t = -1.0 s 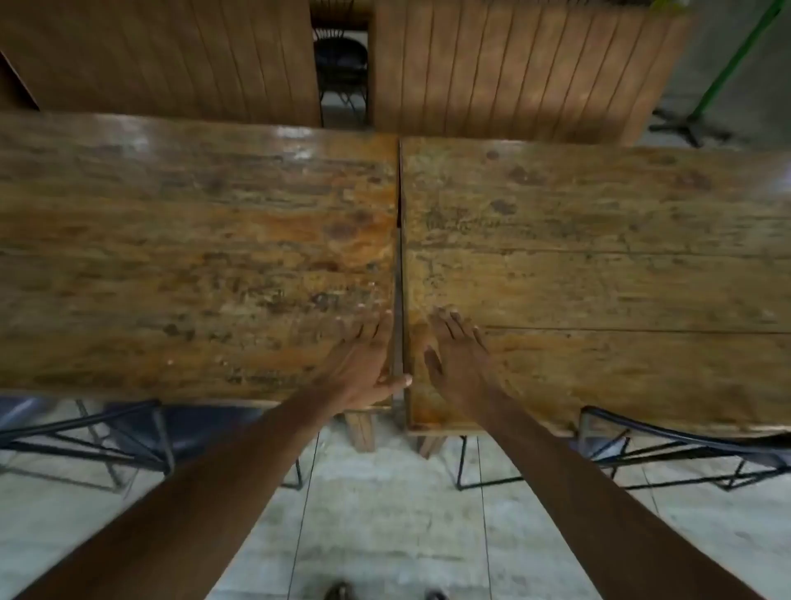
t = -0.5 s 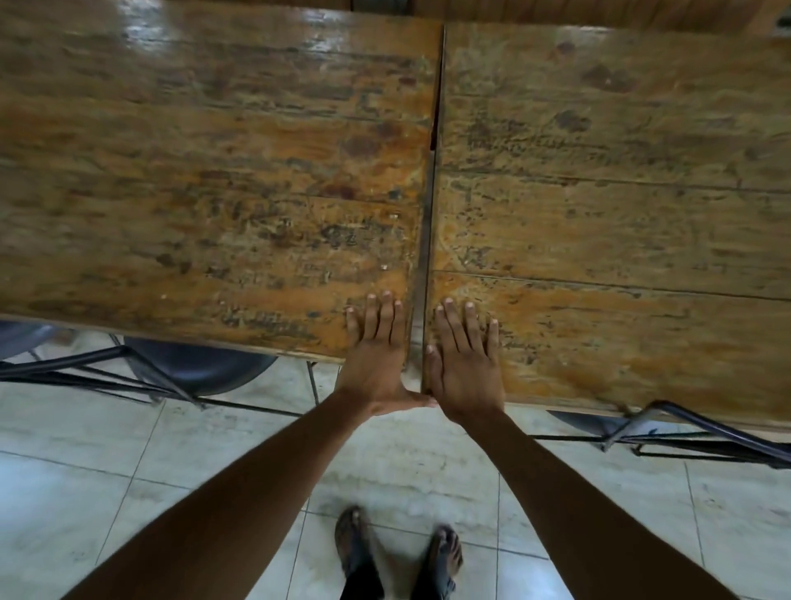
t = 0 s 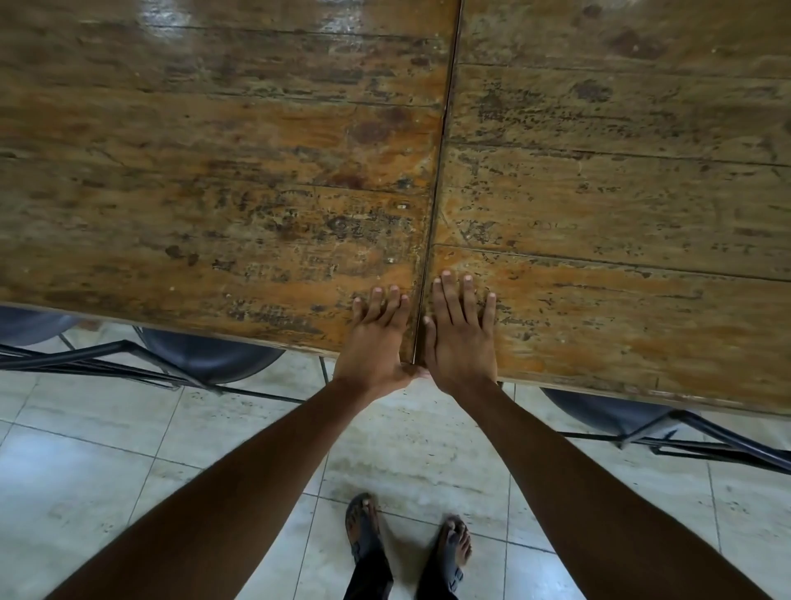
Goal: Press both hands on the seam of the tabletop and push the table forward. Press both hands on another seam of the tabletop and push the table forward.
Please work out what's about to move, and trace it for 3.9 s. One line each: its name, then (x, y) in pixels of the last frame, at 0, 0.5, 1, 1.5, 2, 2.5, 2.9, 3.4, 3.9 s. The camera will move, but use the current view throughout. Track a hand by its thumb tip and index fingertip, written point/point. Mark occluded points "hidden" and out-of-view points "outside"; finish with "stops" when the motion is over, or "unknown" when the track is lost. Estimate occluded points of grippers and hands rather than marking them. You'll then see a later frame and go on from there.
worn olive-brown wooden table: (618, 198) (631, 200) (651, 208) (651, 208) hidden hidden hidden hidden hidden
dark-scuffed wooden table: (210, 161) (196, 175) (128, 140) (128, 140) (128, 140) (128, 140) (128, 140) outside outside
left hand: (437, 372)/(404, 294) (430, 371)/(403, 292) (288, 311)/(258, 220) outside outside outside outside outside outside
right hand: (432, 317)/(443, 280) (427, 315)/(439, 279) (319, 295)/(335, 233) outside outside outside outside outside outside

